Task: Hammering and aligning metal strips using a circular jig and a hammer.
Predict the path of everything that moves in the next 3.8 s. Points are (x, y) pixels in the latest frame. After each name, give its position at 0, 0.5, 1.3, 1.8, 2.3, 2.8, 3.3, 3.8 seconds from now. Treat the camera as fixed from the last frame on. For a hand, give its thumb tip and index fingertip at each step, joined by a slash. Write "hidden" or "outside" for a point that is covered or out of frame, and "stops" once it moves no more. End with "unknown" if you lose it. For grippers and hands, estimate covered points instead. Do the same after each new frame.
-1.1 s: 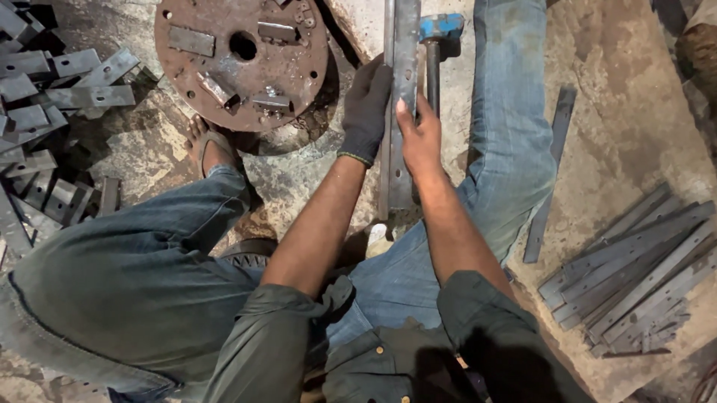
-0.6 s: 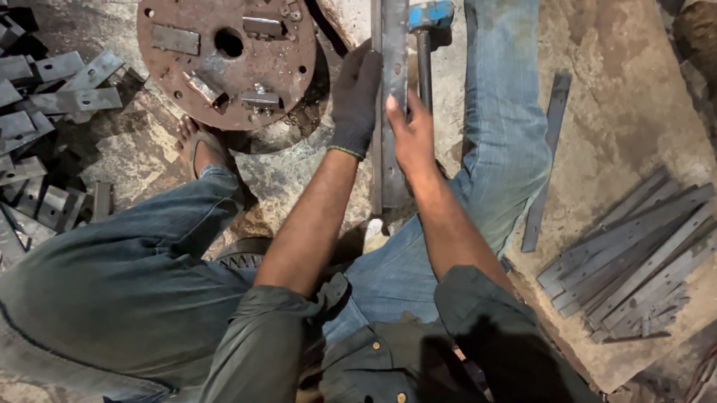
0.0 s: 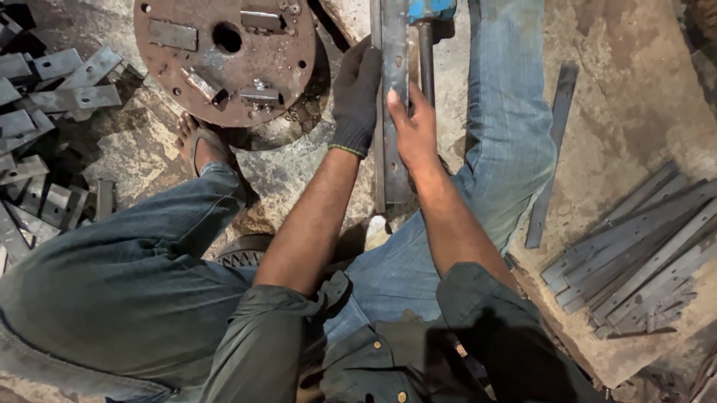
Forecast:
flat metal strip with holes: (395, 78) (399, 76) (426, 76) (409, 80) stops
left hand: (371, 54)/(374, 40) (376, 53)/(376, 38) (377, 45)/(378, 29) (377, 53)/(377, 37) (384, 57)/(383, 41) stops
right hand: (390, 93)/(390, 79) (393, 94)/(394, 78) (431, 92)/(415, 68) (401, 94)/(403, 83) (399, 91)/(403, 80) (399, 85)/(402, 71) stops

